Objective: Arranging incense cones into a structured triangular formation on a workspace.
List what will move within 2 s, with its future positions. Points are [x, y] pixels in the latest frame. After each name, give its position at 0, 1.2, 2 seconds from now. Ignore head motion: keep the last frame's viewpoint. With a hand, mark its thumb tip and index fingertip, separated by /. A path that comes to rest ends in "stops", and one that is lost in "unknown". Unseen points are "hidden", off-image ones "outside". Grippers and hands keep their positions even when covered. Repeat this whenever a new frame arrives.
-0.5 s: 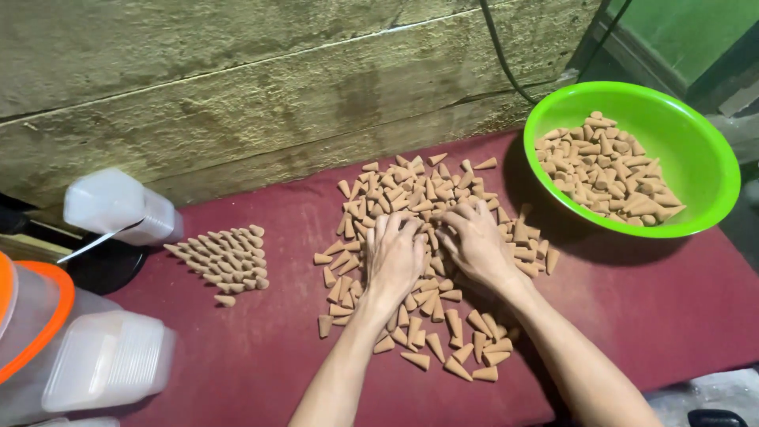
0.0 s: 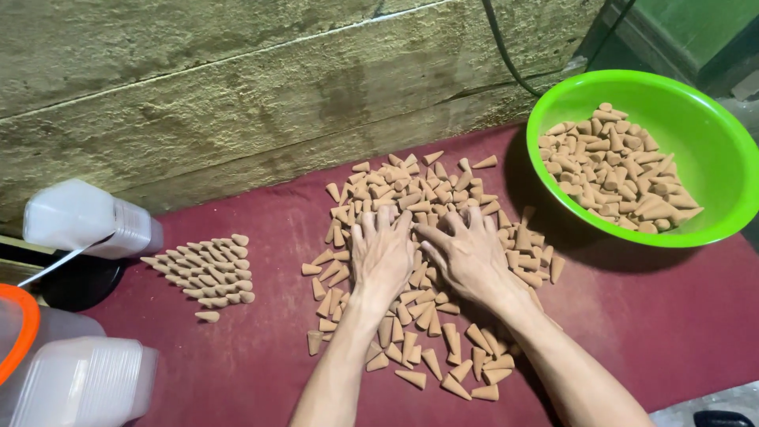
handful of brown incense cones: hidden [414, 230] [324, 325]
left hand: [405, 241]/[407, 217] [416, 240]/[418, 219] [311, 335]/[317, 320]
right hand: [427, 243]/[420, 232] [419, 240]/[415, 218] [330, 331]/[326, 309]

